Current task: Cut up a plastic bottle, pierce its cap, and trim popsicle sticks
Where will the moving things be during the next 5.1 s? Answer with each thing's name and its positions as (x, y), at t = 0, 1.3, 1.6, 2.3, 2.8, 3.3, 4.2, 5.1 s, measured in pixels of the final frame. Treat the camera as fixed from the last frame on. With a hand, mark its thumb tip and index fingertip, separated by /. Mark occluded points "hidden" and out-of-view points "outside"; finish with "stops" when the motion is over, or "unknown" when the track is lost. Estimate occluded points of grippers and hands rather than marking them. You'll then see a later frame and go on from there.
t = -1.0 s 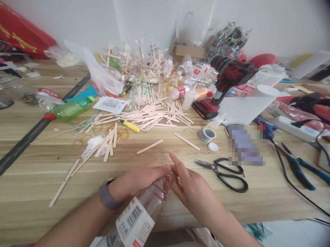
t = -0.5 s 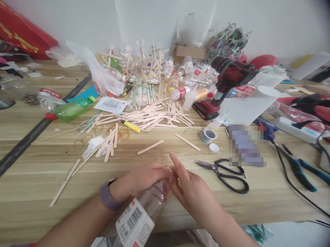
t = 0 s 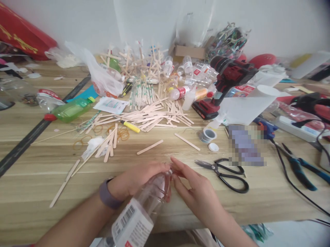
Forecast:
thin white plastic bottle-neck ring: (170, 171) (172, 177) (174, 178) (172, 175) (174, 178) (172, 176) (169, 172) (173, 173)
left hand: (173, 187)/(172, 192) (175, 171)/(170, 202) (176, 172)/(177, 187) (173, 170)/(174, 191) (174, 174)/(175, 201) (178, 178)/(179, 189) (179, 176)/(175, 180) (172, 165)/(175, 192)
right hand: (176, 176)/(168, 160) (176, 181)/(166, 167) (178, 182)/(167, 166) (178, 179)/(167, 165) (178, 183)/(168, 165) (176, 183)/(166, 170) (175, 180)/(166, 169) (178, 179)/(170, 168)

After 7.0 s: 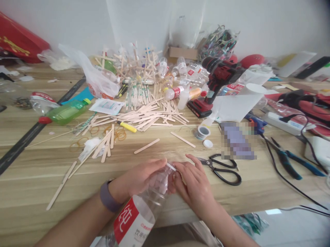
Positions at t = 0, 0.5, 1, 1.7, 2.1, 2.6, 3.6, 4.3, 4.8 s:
clear plastic bottle with red and white label: (137, 215) (137, 216) (136, 216) (136, 217) (135, 217) (129, 219) (151, 190) (155, 172) (156, 173)
thin white plastic bottle-neck ring: (171, 167) (171, 165) (172, 168) (172, 168) (172, 168) (176, 171) (177, 145) stops
right hand: (177, 172)/(170, 168) (178, 171)/(172, 168) (178, 171)/(172, 171) (178, 171)/(171, 171) (177, 172)/(171, 171) (181, 168)/(176, 169) (155, 196)/(146, 170) (203, 170)/(196, 161) (214, 171)/(208, 160)

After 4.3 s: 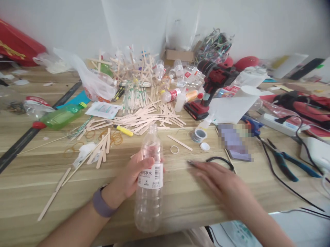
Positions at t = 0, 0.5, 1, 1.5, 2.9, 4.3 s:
clear plastic bottle with red and white label: (150, 178) (151, 180) (151, 179) (140, 183) (142, 166) (145, 169)
black-handled scissors: (215, 164) (209, 172) (202, 174) (167, 148) (183, 136) (177, 161)
left hand: (156, 159)/(159, 156) (156, 161)/(159, 153) (151, 159)/(159, 151) (137, 163)/(159, 151) (136, 146)/(148, 141) (142, 146)/(151, 144)
right hand: (200, 174)/(193, 165) (210, 175)/(205, 163) (203, 178)/(197, 163) (173, 147)/(169, 134) (174, 140)/(172, 143) (166, 156)/(163, 153)

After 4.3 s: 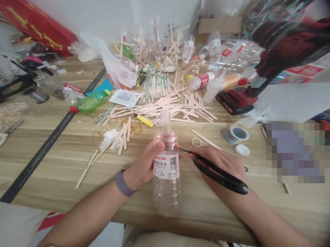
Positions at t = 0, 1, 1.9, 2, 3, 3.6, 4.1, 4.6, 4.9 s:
clear plastic bottle with red and white label: (166, 167) (166, 169) (168, 181) (169, 179) (170, 184) stops
black-handled scissors: (209, 168) (206, 153) (210, 170) (207, 157) (210, 176) (207, 174) (206, 161) (211, 175) (209, 180)
left hand: (164, 142)/(173, 140) (176, 155)/(171, 137) (180, 158)/(179, 147) (181, 158)/(178, 145) (183, 159)/(181, 148) (184, 159)/(183, 150) (184, 161)/(180, 149) (184, 161)/(183, 151) (186, 161)/(184, 151)
right hand: (192, 157)/(188, 153) (192, 152)/(194, 157) (200, 158)/(196, 166) (195, 156)/(199, 173) (198, 162)/(198, 172) (197, 163)/(196, 171) (194, 160)/(197, 177) (192, 160)/(202, 187) (198, 166)/(193, 171)

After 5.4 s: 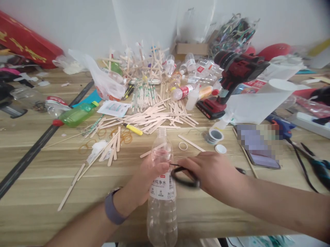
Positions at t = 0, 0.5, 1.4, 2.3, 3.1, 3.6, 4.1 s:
clear plastic bottle with red and white label: (162, 189) (162, 187) (160, 189) (161, 184) (153, 172) (149, 165) (147, 160)
black-handled scissors: (193, 175) (195, 164) (199, 163) (206, 186) (181, 177) stops
left hand: (172, 163)/(172, 154) (171, 167)/(170, 152) (161, 161)/(170, 156) (168, 179)/(167, 150) (148, 151)/(160, 148) (141, 146)/(153, 144) (139, 146)/(151, 143)
right hand: (185, 165)/(181, 170) (180, 167)/(193, 190) (185, 167)/(193, 186) (178, 170)/(195, 201) (190, 178)/(181, 172) (241, 100)/(240, 101) (219, 81)/(216, 85)

